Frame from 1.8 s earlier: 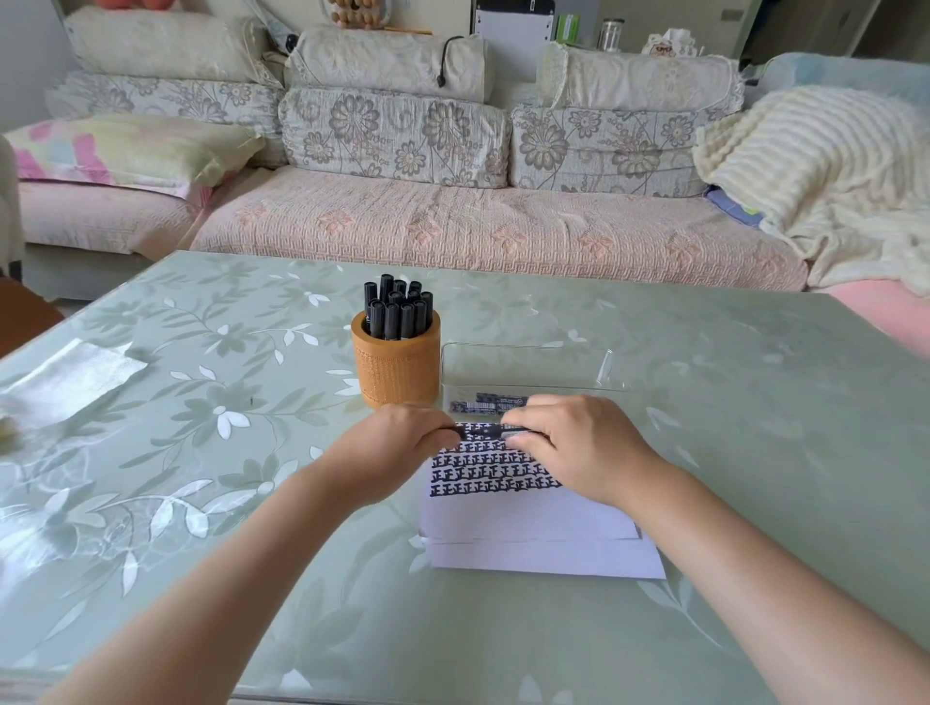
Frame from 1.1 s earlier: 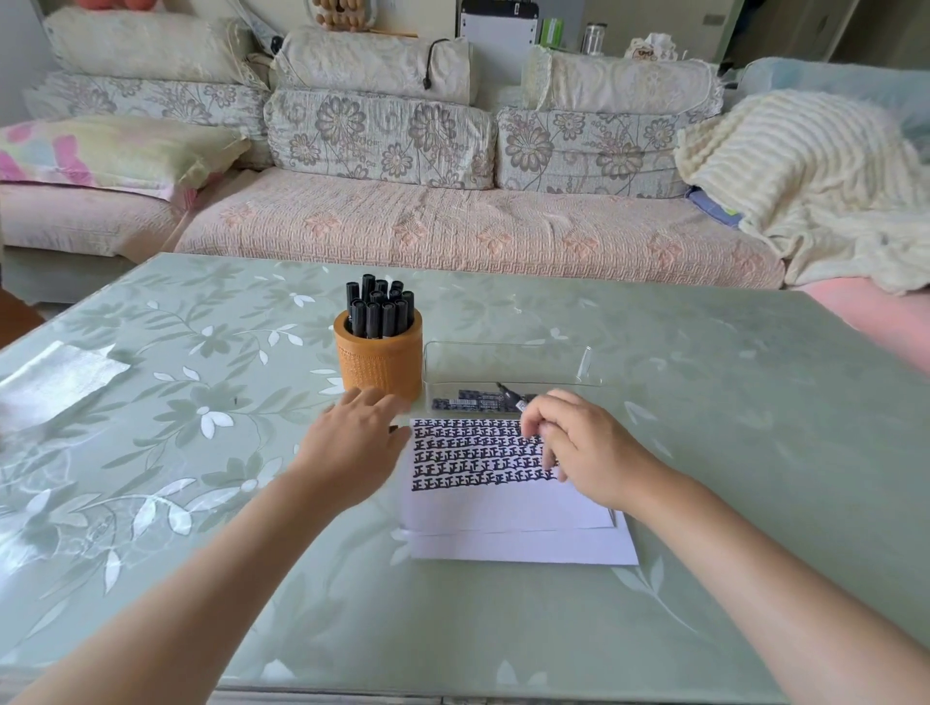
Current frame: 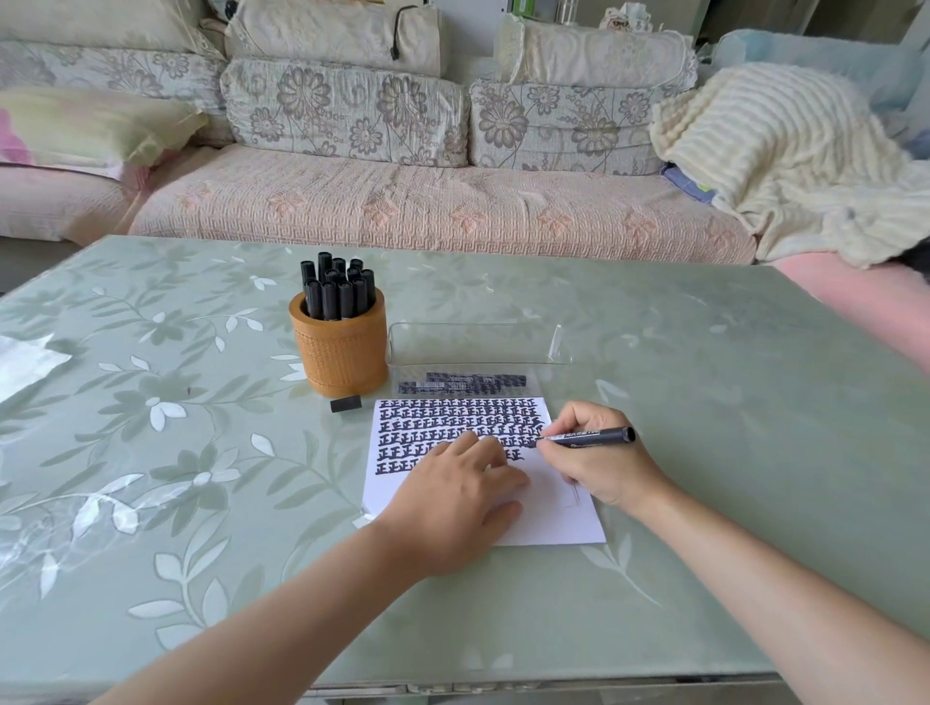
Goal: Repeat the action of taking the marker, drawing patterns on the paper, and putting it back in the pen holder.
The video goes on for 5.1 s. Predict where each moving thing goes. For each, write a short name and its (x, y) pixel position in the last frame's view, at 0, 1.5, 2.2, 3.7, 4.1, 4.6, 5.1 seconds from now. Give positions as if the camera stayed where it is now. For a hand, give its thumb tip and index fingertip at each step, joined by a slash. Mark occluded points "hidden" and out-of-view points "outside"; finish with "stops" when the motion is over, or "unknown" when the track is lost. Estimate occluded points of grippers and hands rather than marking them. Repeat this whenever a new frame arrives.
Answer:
black marker: (586, 438) (584, 450) (533, 413) (449, 408) (436, 419) (395, 413) (412, 279)
black marker cap: (346, 404) (346, 404) hidden (387, 413) (389, 422) (358, 414) (405, 237)
left hand: (519, 501)/(524, 484) (521, 498)/(526, 479) (404, 414)/(412, 406) (393, 412)/(404, 407) (398, 419)/(404, 420) (370, 412)/(374, 418) (296, 301)/(276, 264)
right hand: (542, 442)/(552, 444) (541, 454)/(559, 456) (517, 414)/(481, 391) (459, 411)/(450, 401) (442, 431)/(434, 414) (396, 411)/(400, 421) (408, 277)/(405, 269)

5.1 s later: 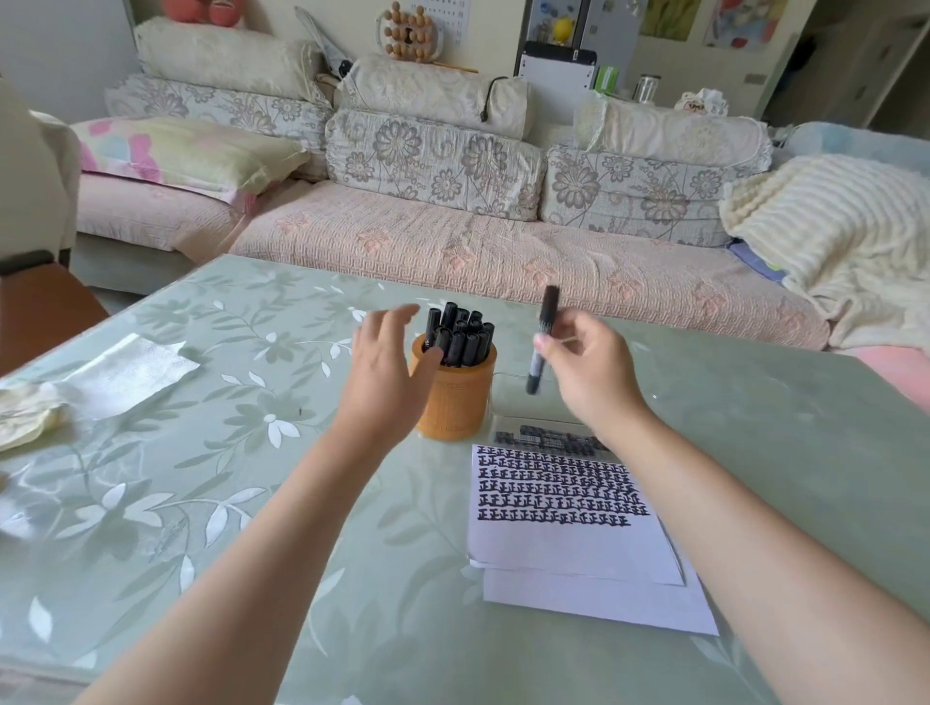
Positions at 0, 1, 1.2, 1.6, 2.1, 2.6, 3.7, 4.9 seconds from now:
black marker: (542, 340) (477, 348) hidden hidden hidden hidden hidden hidden
black marker: (562, 436) (562, 436) (562, 436) (562, 436) (549, 429) (520, 448) (545, 452) (555, 460)
black marker cap: hidden hidden hidden hidden hidden (486, 449) (517, 438) (443, 450)
left hand: (433, 347)/(417, 311) (443, 350)/(452, 308) (444, 352)/(450, 308) (475, 431)/(487, 429) (475, 467)/(485, 448) (467, 446)/(489, 420) (506, 439)/(505, 422) (457, 454)/(466, 436)
right hand: (538, 338)/(538, 331) (489, 343)/(477, 325) (515, 360)/(500, 340) (553, 407)/(580, 444) (554, 409)/(564, 426) (537, 442)/(512, 441) (539, 450)/(529, 462) (560, 460)/(566, 485)

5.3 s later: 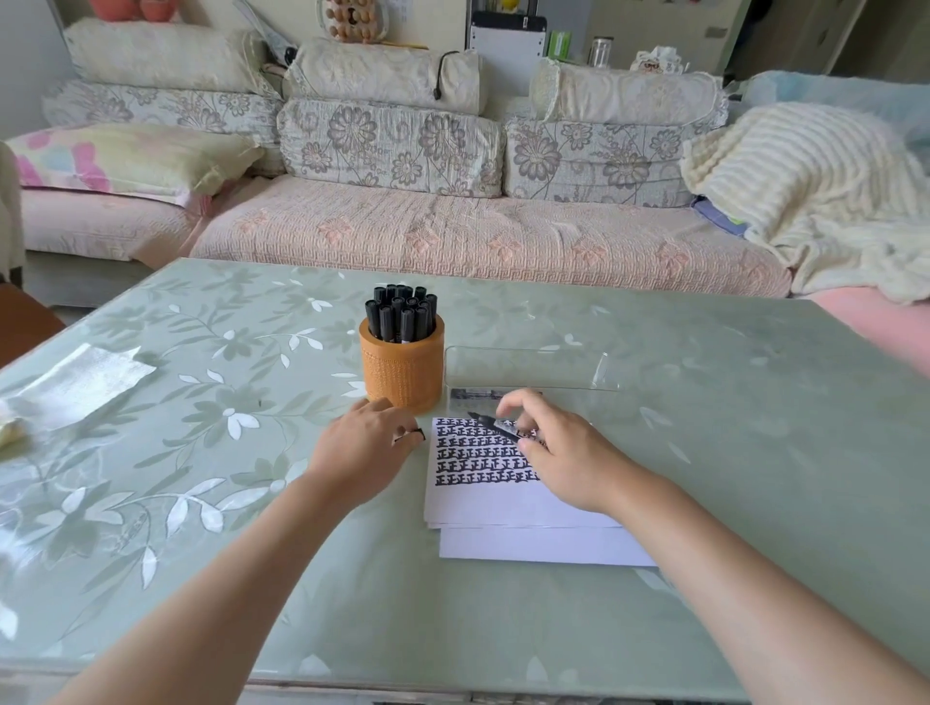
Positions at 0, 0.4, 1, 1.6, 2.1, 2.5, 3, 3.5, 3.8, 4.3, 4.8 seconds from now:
black marker: (509, 429) (578, 433) (654, 456) (640, 470) (645, 471) (642, 475) (657, 454) (583, 429) (522, 419) (509, 420) (498, 431)
black marker cap: (413, 433) (410, 445) (410, 445) (410, 445) (410, 445) (410, 445) (410, 445) (412, 444) (413, 444) (435, 422) (456, 432)
left hand: (420, 428)/(417, 427) (517, 457)/(523, 453) (588, 510)/(587, 503) (587, 511)/(585, 500) (587, 510)/(585, 501) (586, 510)/(585, 499) (585, 511)/(586, 500) (452, 430)/(457, 420) (422, 439)/(417, 424) (438, 426)/(447, 418) (459, 433)/(470, 429)
right hand: (524, 436)/(494, 416) (575, 450)/(551, 419) (610, 460)/(620, 464) (602, 470)/(620, 475) (607, 474)/(626, 475) (604, 476)/(622, 478) (612, 457)/(630, 460) (567, 433)/(536, 417) (538, 429)/(507, 437) (521, 423)/(505, 414) (508, 434)/(493, 423)

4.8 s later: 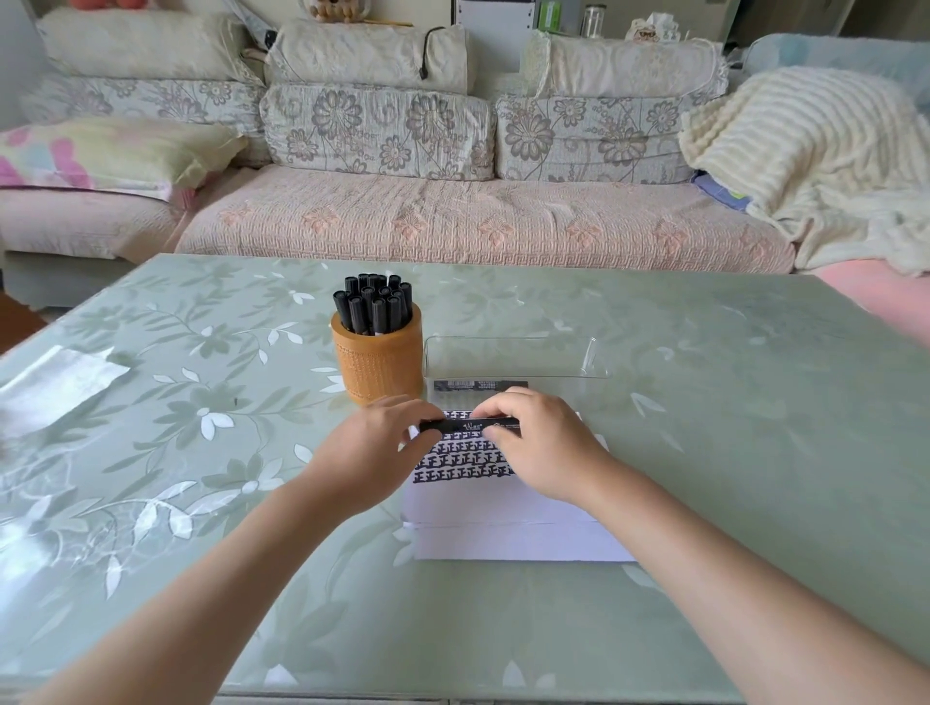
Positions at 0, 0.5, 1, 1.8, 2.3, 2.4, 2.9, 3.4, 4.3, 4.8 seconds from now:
black marker: (477, 424) (464, 421) (452, 373) (422, 268) (403, 281) (407, 272) (397, 308) hidden hidden hidden
black marker: (480, 385) (480, 385) (480, 385) (480, 385) (480, 385) (480, 385) (480, 385) (463, 387) (465, 359) (476, 425)
black marker cap: (434, 426) (432, 420) (428, 359) (424, 241) (395, 254) (404, 243) hidden hidden hidden hidden
left hand: (434, 428)/(446, 423) (426, 420)/(435, 423) (349, 322)/(356, 306) (374, 317)/(368, 271) (398, 322)/(356, 257) (394, 317)/(356, 254) (375, 286)/(356, 258) (354, 301)/(355, 285) (408, 427)/(419, 418) (441, 434)/(452, 417)
right hand: (488, 427)/(472, 416) (456, 425)/(456, 424) (458, 379)/(436, 359) (423, 272)/(435, 235) (407, 262)/(392, 239) (414, 254)/(399, 231) (400, 295)/(388, 265) (469, 357)/(481, 391) (467, 355)/(461, 353) (471, 430)/(458, 419)

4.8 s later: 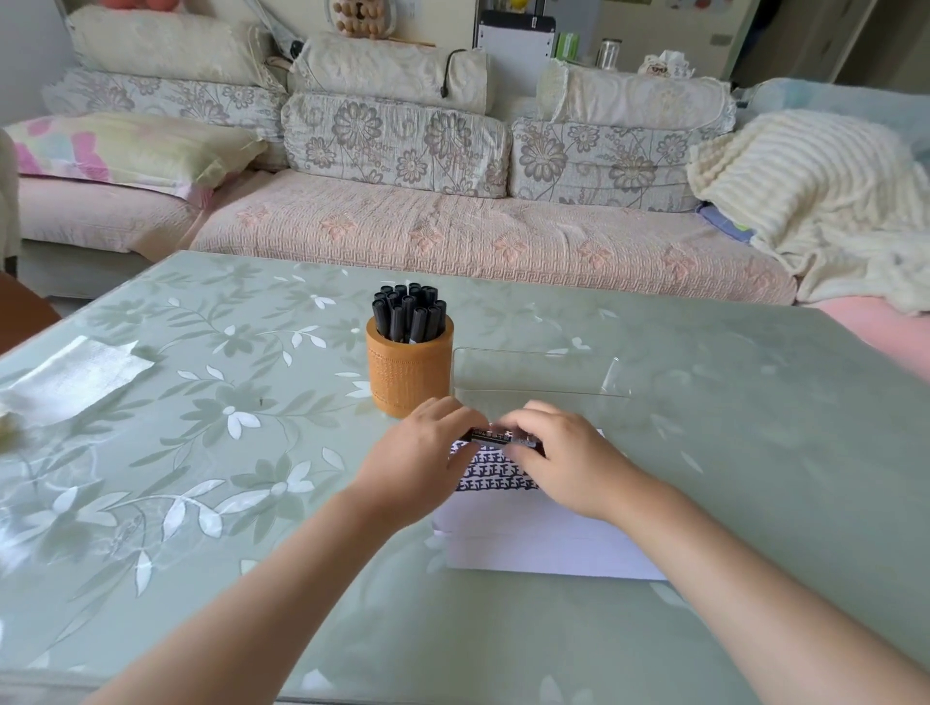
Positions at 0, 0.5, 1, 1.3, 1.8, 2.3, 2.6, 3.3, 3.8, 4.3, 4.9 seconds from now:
black marker: (503, 438) (535, 413) (542, 425) (539, 441) (520, 432) (545, 423) (542, 432) (664, 440) (717, 465) (712, 480) (707, 485)
black marker cap: hidden (553, 388) (505, 416) (502, 441) (486, 434) (448, 424) (421, 439) (443, 455) stops
left hand: (475, 444)/(486, 428) (498, 445)/(489, 443) (490, 423)/(498, 399) (494, 442)/(492, 436) (482, 435)/(481, 438) (446, 430)/(448, 427) (427, 434)/(421, 426) (557, 471)/(561, 474) (602, 521)/(595, 519) (602, 523)/(605, 504) (603, 523)/(605, 502)
right hand: (505, 442)/(490, 430) (522, 412)/(518, 401) (513, 431)/(513, 447) (513, 447)/(523, 469) (508, 441)/(506, 435) (533, 429)/(524, 419) (540, 434)/(517, 417) (608, 451)/(602, 420) (624, 458)/(639, 470) (620, 477)/(648, 482) (621, 483)/(648, 486)

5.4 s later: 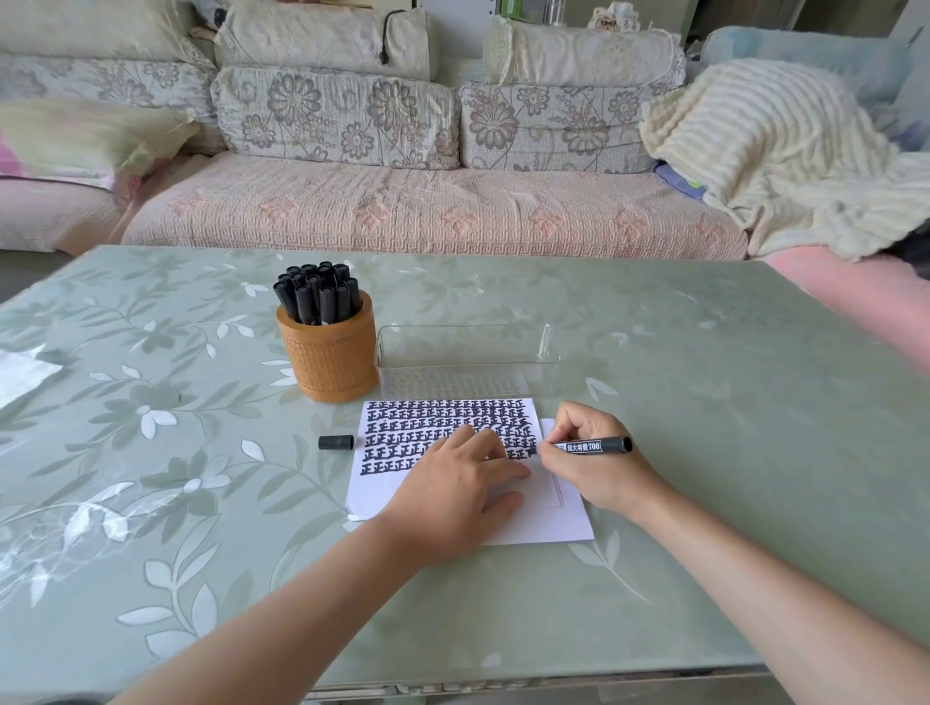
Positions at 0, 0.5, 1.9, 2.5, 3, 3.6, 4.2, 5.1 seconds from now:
black marker: (586, 446) (595, 435) (423, 412) (397, 424) (376, 424) (382, 282) (354, 265) (347, 294)
black marker cap: (336, 442) (336, 442) (331, 419) (332, 426) (315, 427) (350, 239) (326, 228) hidden
left hand: (521, 490)/(527, 468) (520, 492)/(528, 469) (355, 426)/(357, 415) (365, 429)/(371, 426) (355, 425)/(360, 427) (282, 304)/(268, 264) (339, 315)/(313, 254) (317, 271)/(309, 244)
right hand: (545, 451)/(565, 452) (554, 440)/(575, 442) (432, 414)/(415, 405) (398, 432)/(385, 412) (372, 425)/(374, 428) (374, 276)/(376, 264) (353, 265)/(348, 215) (330, 305)/(339, 246)

